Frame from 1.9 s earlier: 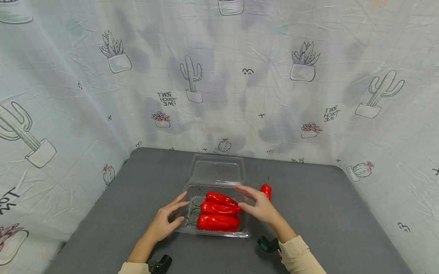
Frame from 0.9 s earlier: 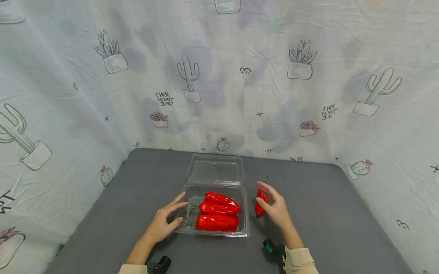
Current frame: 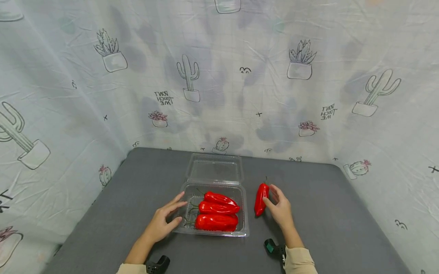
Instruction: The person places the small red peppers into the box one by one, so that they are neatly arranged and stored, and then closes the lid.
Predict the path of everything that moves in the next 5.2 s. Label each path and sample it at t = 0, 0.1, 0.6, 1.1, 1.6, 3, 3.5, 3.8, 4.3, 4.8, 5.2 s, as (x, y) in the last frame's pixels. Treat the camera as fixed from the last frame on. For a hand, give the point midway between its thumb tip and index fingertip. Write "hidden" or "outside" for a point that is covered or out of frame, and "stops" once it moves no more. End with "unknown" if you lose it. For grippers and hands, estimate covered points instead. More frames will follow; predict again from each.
red pepper: (261, 199) (261, 199) (264, 198) (265, 198) (264, 196) (265, 193) (264, 191) (262, 191) (258, 192) (248, 194) (238, 192)
right hand: (265, 193) (265, 193) (263, 196) (263, 197) (263, 199) (265, 195) (263, 193) (261, 193) (257, 192) (247, 192) (237, 191)

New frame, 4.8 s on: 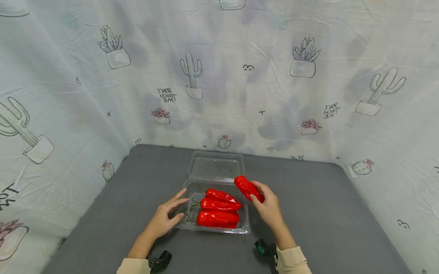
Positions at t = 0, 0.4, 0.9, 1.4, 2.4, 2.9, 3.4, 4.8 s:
red pepper: (248, 190) (239, 187) (228, 186) (225, 189) (222, 192) stops
right hand: (248, 190) (238, 188) (227, 187) (224, 189) (219, 192) (218, 192) (219, 189) (233, 183)

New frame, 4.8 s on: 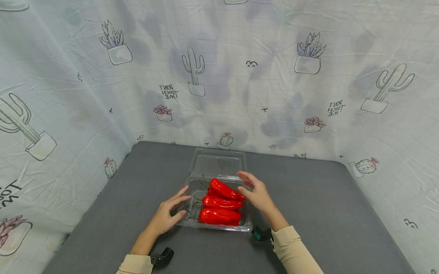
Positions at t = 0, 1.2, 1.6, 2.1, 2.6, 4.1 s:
right hand: (235, 181) (246, 172) (246, 171) (243, 170) (244, 167) (248, 167)

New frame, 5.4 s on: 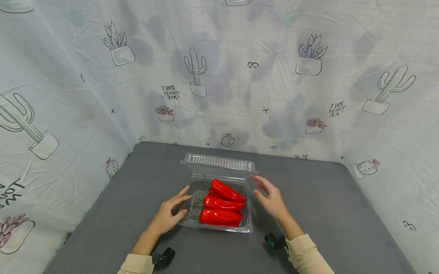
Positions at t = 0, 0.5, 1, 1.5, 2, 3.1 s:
left hand: (186, 205) (186, 206) (186, 205) (176, 198) (183, 203) (184, 206)
right hand: (251, 185) (250, 193) (250, 197) (247, 201) (246, 207) (246, 210)

